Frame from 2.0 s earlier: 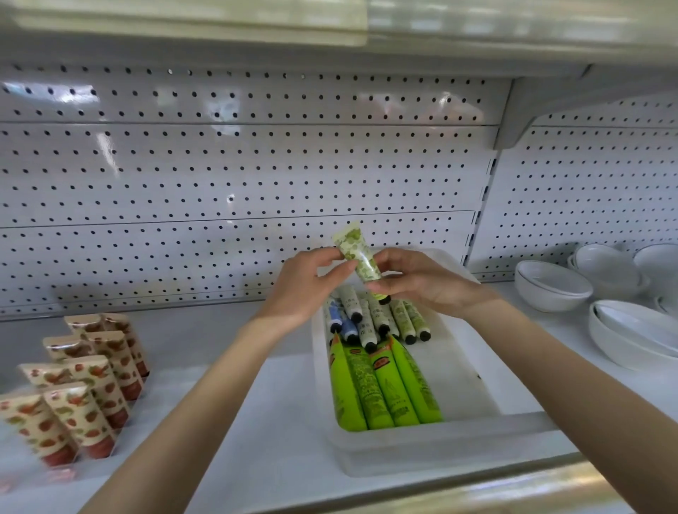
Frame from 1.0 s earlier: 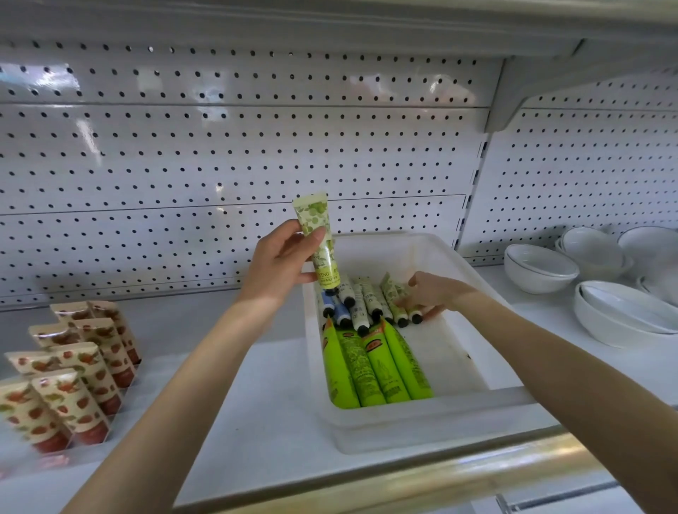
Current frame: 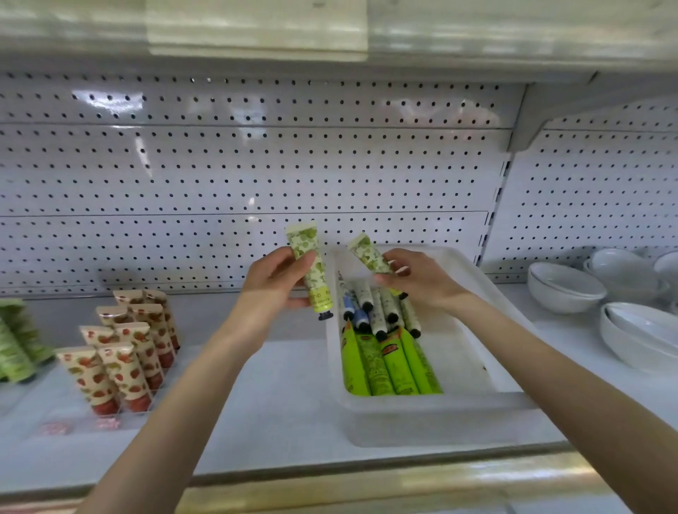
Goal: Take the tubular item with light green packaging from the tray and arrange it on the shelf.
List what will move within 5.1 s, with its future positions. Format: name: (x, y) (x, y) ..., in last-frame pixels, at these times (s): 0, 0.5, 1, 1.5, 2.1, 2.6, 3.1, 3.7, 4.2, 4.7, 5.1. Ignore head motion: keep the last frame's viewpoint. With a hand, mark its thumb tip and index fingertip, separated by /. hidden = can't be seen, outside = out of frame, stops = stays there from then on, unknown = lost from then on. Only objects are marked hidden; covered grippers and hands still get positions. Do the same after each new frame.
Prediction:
light green hand cream tube: (311, 270) (268, 295) (159, 281) (83, 306) outside outside outside outside outside outside outside
light green hand cream tube: (374, 261) (329, 247) (215, 265) (90, 305) outside outside outside outside outside outside outside
left hand: (313, 254)/(314, 266) (269, 282)/(275, 278) (156, 270)/(164, 253) (57, 300)/(86, 278) outside outside outside outside outside outside outside
right hand: (372, 274)/(376, 263) (328, 251)/(327, 240) (224, 263)/(230, 244) (109, 301)/(125, 280) outside outside outside outside outside outside outside

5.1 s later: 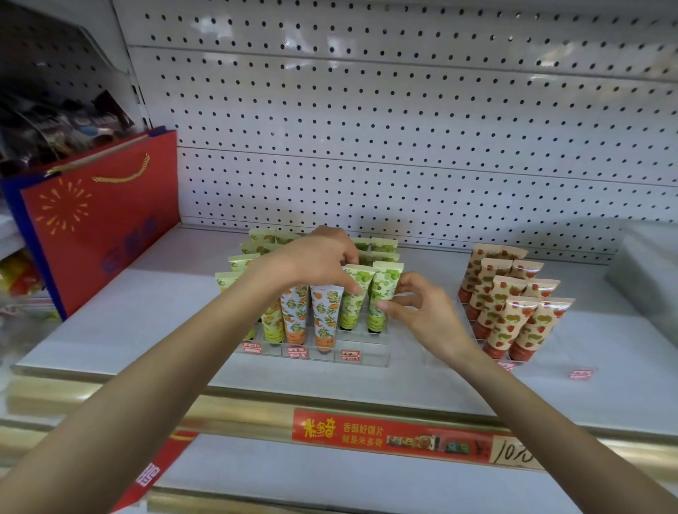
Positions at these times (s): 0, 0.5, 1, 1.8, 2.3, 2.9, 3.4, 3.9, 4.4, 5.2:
left hand: (366, 290)/(348, 277) (364, 282)/(358, 270) (360, 277)/(355, 266) (341, 236)/(323, 183) (402, 276)/(365, 212) (659, 369)/(552, 295) outside outside outside outside
right hand: (375, 300)/(382, 286) (374, 300)/(381, 283) (372, 304)/(384, 290) (420, 236)/(443, 189) (579, 330)/(602, 249) outside outside outside outside outside

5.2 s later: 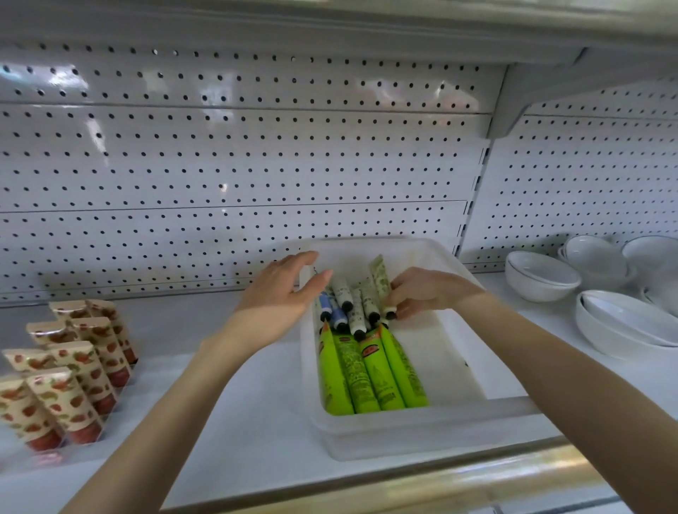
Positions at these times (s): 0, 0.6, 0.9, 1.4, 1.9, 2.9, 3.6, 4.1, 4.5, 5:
light green hand cream tube: (382, 286) (353, 241) (353, 237) (322, 246) (298, 252) (303, 255) (259, 269) (164, 295) outside outside
light green hand cream tube: (369, 301) (369, 301) (369, 301) (369, 301) (358, 299) (362, 298) (341, 242) (235, 283) (13, 299) outside
left hand: (329, 269)/(323, 248) (352, 243)/(352, 233) (359, 235)/(351, 227) (326, 244)/(324, 237) (301, 248)/(300, 242) (307, 248)/(305, 243) (259, 262)/(263, 257) (168, 286)/(178, 270) outside outside
right hand: (385, 309)/(382, 309) (363, 274)/(350, 257) (361, 273)/(350, 252) (384, 303)/(385, 301) (367, 303)/(361, 306) (354, 300)/(360, 302) (332, 262)/(321, 247) (221, 284)/(234, 268) (51, 277)/(53, 261) outside

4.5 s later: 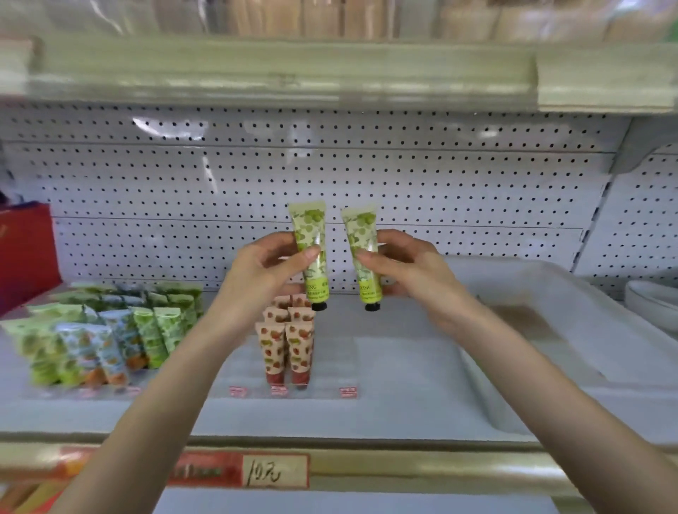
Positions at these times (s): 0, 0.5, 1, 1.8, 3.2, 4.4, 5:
light green hand cream tube: (311, 254) (219, 291) (110, 317) (107, 329) (133, 354) stops
light green hand cream tube: (364, 258) (266, 295) (221, 332) (125, 326) (146, 354) (157, 354) (161, 354)
left hand: (317, 247)/(320, 241) (218, 288)/(224, 274) (114, 315)/(113, 289) (104, 329)/(113, 301) (132, 342)/(142, 316) (88, 316)/(99, 306) (28, 327)/(51, 292)
right hand: (357, 251)/(355, 242) (273, 289)/(282, 274) (224, 326)/(237, 306) (130, 326)/(166, 310) (146, 354)/(156, 339) (146, 352)/(171, 332) (115, 336)/(194, 281)

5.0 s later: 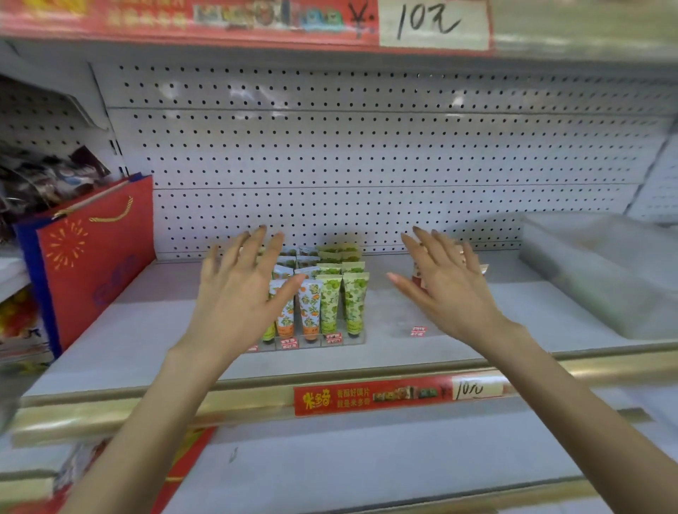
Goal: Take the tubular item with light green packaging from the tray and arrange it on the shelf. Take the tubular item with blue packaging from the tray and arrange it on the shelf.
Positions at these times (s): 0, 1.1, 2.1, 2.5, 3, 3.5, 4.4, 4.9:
blue floral hand cream tube: hidden hidden (584, 265) (584, 265) (584, 265) (584, 269) (616, 209) (614, 209)
left hand: (299, 276)/(273, 249) (541, 282)/(478, 256) (624, 232)/(572, 206) (620, 233)/(581, 216) (618, 229)/(591, 214) (595, 227)/(571, 215) (615, 221)/(611, 219) (620, 222)/(618, 216)
right hand: (392, 275)/(404, 232) (623, 288)/(602, 252) (660, 236)/(654, 222) (641, 222)/(626, 208) (582, 248)/(566, 235) (578, 265)/(566, 270) (615, 193)/(621, 192) (629, 178)/(611, 190)

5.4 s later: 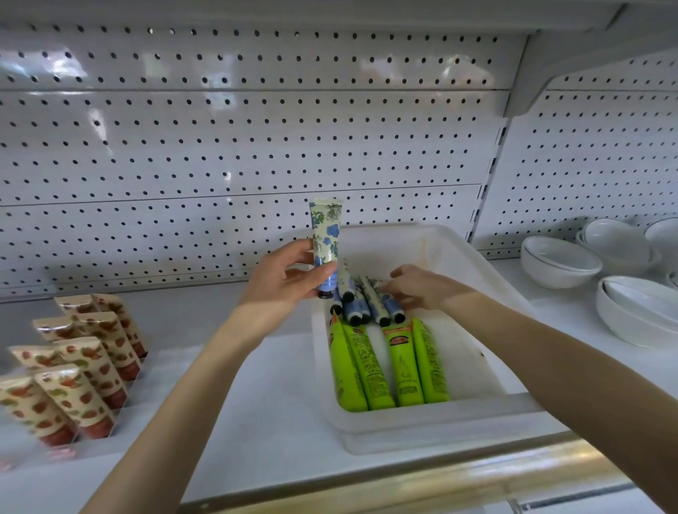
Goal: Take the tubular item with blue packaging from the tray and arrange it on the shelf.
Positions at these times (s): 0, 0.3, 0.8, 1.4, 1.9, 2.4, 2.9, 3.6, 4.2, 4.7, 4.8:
blue floral hand cream tube: (325, 247) (320, 248) (292, 258) (177, 306) outside outside outside outside (1, 340) (7, 342) (9, 342)
blue floral hand cream tube: (390, 303) (387, 304) (369, 257) (278, 279) (132, 327) outside outside outside (32, 336) (41, 337) (42, 337)
left hand: (333, 263)/(333, 248) (326, 263)/(326, 246) (303, 270)/(300, 248) (188, 301)/(185, 281) outside outside outside (5, 322)/(7, 298) (24, 325)/(5, 317) (21, 322)/(21, 313) (19, 318)/(28, 304)
right hand: (377, 289)/(387, 284) (370, 292)/(372, 289) (359, 251)/(357, 242) (269, 256)/(256, 243) (139, 292)/(132, 280) outside outside (4, 299)/(20, 288) (25, 315)/(51, 303) (36, 320)/(56, 303) (37, 320)/(55, 301)

